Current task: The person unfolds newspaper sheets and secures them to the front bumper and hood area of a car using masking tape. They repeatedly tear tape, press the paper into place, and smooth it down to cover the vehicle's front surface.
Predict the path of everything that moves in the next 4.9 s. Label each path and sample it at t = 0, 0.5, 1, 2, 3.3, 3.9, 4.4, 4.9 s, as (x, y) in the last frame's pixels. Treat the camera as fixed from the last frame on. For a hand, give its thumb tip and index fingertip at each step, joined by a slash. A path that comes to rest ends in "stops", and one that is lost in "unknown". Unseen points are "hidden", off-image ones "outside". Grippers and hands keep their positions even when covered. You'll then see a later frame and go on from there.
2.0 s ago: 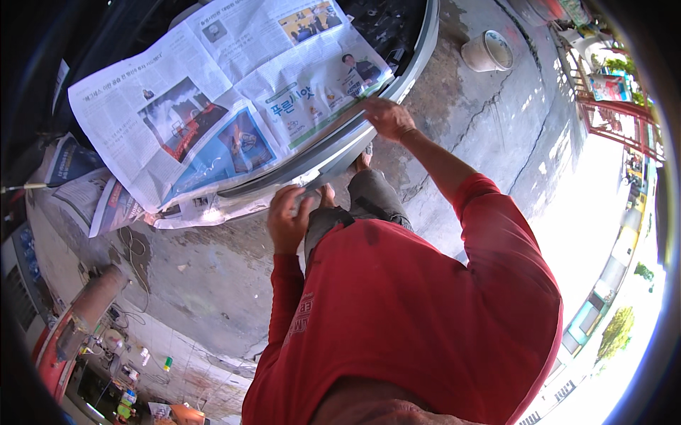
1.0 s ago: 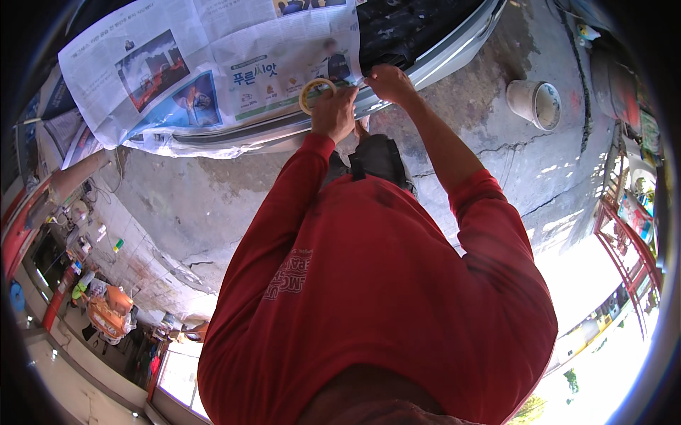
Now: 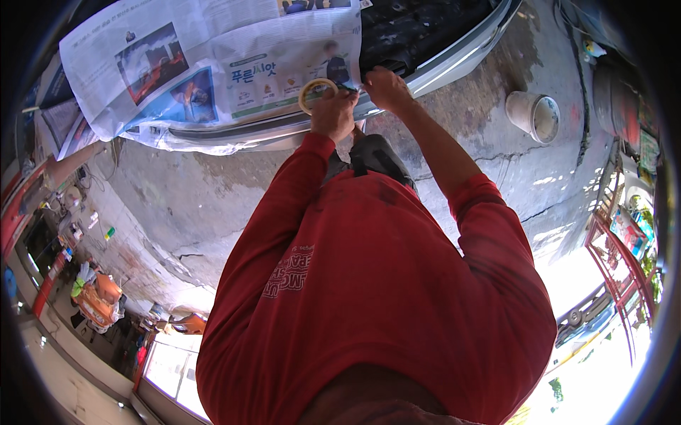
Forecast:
masking tape roll: (318, 96) (325, 95) (209, 140) (160, 144) (116, 201) (109, 190) (112, 183) (113, 175)
open newspaper sheet with light blue Botero ad: (211, 60) (227, 46) (223, 47) (220, 37) (162, 79) stops
left hand: (349, 110)/(356, 95) (357, 111)/(356, 97) (244, 132)/(235, 121) (188, 139)/(175, 122) (128, 196)/(110, 182) (121, 186)/(105, 171) (106, 178)/(102, 160) (113, 177)/(113, 159)
right hand: (363, 87)/(370, 85) (376, 83)/(380, 76) (336, 76)/(343, 72) (327, 105)/(352, 76) (137, 185)/(135, 179) (127, 177)/(128, 172) (110, 173)/(113, 169) (113, 173)/(119, 165)

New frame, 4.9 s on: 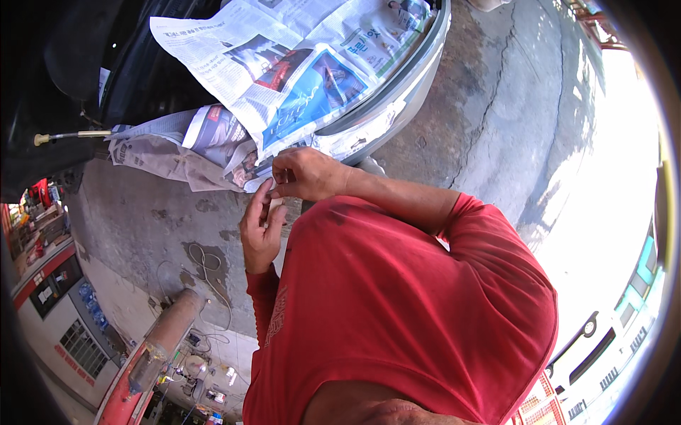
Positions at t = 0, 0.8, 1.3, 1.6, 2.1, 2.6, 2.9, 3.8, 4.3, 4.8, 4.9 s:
masking tape roll: (273, 204) (220, 211) hidden hidden hidden (222, 172) (241, 142) (237, 135) stops
open newspaper sheet with light blue Botero ad: (303, 53) (303, 53) (294, 34) (273, 37) (280, 36) (292, 35) (290, 42) (289, 49) (294, 48) stops
crumpled newspaper sheet: (179, 149) (179, 149) (161, 148) (160, 146) (140, 159) (153, 159) (170, 153) (175, 150) (176, 148) stops
left hand: (275, 206)/(265, 182) (207, 198)/(206, 191) (210, 110)/(199, 98) (208, 116)/(203, 101) (161, 110)/(147, 90) (214, 155)/(200, 148) (230, 122)/(222, 121) (220, 117)/(221, 118) stops
right hand: (277, 192)/(281, 179) (265, 173)/(276, 158) (217, 80)/(206, 37) (197, 105)/(174, 67) (208, 110)/(183, 75) (190, 98)/(173, 61) (190, 100)/(170, 68) (184, 84)/(178, 75) (181, 80)/(175, 77) (189, 86)/(187, 79) (189, 86)/(191, 77)

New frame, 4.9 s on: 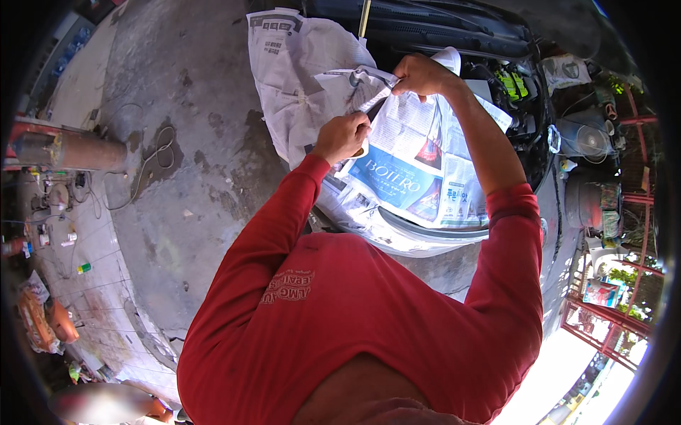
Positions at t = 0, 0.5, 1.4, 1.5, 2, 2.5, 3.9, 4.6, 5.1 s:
masking tape roll: (360, 149) (320, 60) outside outside outside outside hidden (167, 143) (374, 277)
folded bundle of newspapers: hidden outside outside outside outside outside outside (181, 217) (323, 260)
left hand: (369, 128)/(363, 127) (359, 146)/(366, 128) outside outside outside outside unknown
right hand: (396, 94)/(401, 90) (401, 86)/(401, 66) (284, 265)/(285, 266) (278, 250)/(282, 252) (202, 229)/(205, 235) (230, 229)/(236, 236) (243, 173)/(269, 178) (180, 341)/(200, 309) outside

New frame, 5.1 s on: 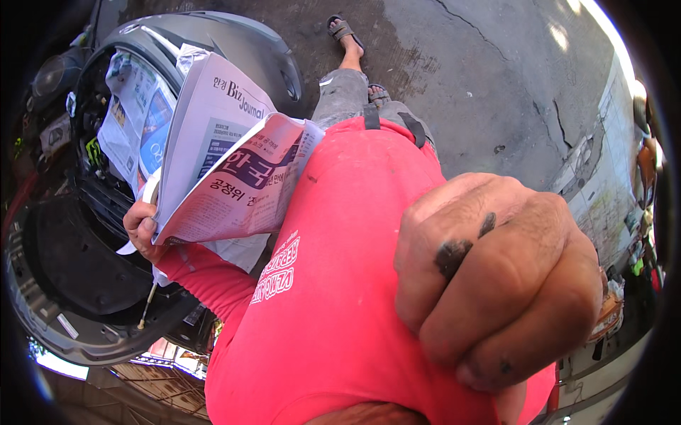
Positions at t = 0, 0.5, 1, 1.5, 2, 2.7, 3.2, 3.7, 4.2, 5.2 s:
folded bundle of newspapers: (234, 154) outside hidden hidden hidden hidden hidden hidden (75, 53) (52, 84)
left hand: (146, 222)/(158, 214) outside unknown

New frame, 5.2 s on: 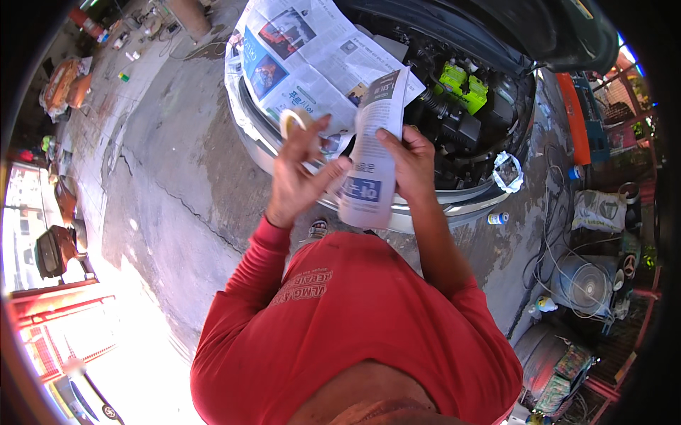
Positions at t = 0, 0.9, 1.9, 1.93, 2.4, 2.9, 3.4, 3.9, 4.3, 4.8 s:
folded bundle of newspapers: (375, 149) (360, 147) (489, 76) (484, 71) (479, 76) stops
newspaper sheet with black and dark blue ads: hidden hidden (275, 155) (279, 163) (341, 182) (330, 235) (304, 280) (332, 267) (421, 221) (422, 215)
left hand: (351, 165)/(327, 122) (327, 161)/(326, 153) (233, 148)/(234, 137) (237, 153)/(238, 143) (274, 228)/(285, 223) (292, 258)/(298, 255) (245, 305)/(242, 296) (267, 267)/(255, 260) (410, 258)/(398, 248) (392, 206)/(398, 197)
right hand: (380, 135)/(376, 132) (378, 164)/(387, 159) (535, 34)/(534, 26) (526, 26)/(524, 19) (405, 161)/(382, 168) (390, 215)/(377, 215) (360, 236)/(347, 242) (358, 260)/(359, 256) (406, 235)/(399, 227) (436, 262)/(447, 231)

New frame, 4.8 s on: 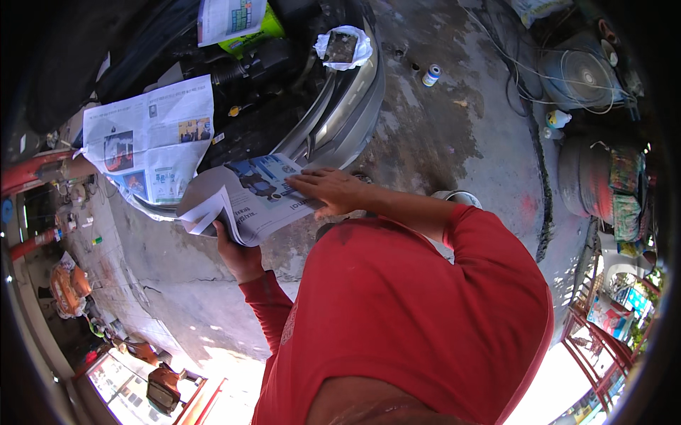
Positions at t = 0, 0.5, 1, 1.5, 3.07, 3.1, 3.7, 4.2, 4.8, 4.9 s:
masking tape roll: hidden (238, 282) (258, 303) hidden hidden hidden (238, 360) (237, 327) hidden hidden
newspaper sheet with black and dark blue ads: (250, 198) (232, 253) (274, 270) (267, 258) (251, 329) (251, 326) (250, 303) (225, 309) (207, 294) (208, 292)
left hand: (213, 223)/(224, 204) (215, 298)/(224, 265) (292, 315)/(269, 298) (252, 288)/(258, 281) (238, 379)/(232, 372) (236, 375)/(229, 368) (225, 346)/(227, 345) (276, 310)/(232, 317) (260, 308)/(234, 296) (248, 306)/(225, 291)
right hand: (313, 215)/(291, 183) (299, 263)/(300, 257) (265, 314)/(267, 298) (275, 278)/(281, 267) (238, 246)/(206, 242) (241, 246)/(209, 242) (245, 249)/(230, 236) (224, 311)/(228, 309) (226, 318)/(226, 304) (219, 304)/(221, 295)

